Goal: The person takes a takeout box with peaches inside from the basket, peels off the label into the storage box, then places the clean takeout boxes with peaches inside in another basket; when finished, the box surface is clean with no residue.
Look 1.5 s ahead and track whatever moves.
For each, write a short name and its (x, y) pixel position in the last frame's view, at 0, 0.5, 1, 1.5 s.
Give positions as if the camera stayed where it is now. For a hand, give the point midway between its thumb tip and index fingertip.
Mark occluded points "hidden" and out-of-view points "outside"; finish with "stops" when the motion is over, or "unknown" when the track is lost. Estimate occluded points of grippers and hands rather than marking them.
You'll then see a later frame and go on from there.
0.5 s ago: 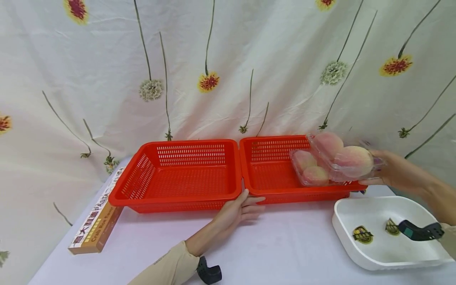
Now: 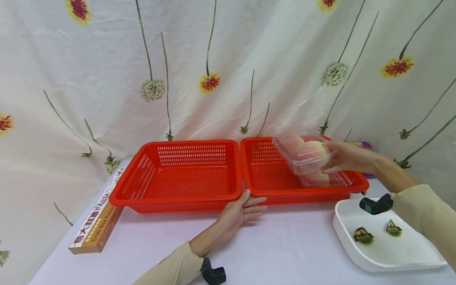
clear plastic takeout box with peaches: (304, 154) (279, 160) (272, 166) hidden
right hand: (309, 146) (281, 154) (275, 155) unknown

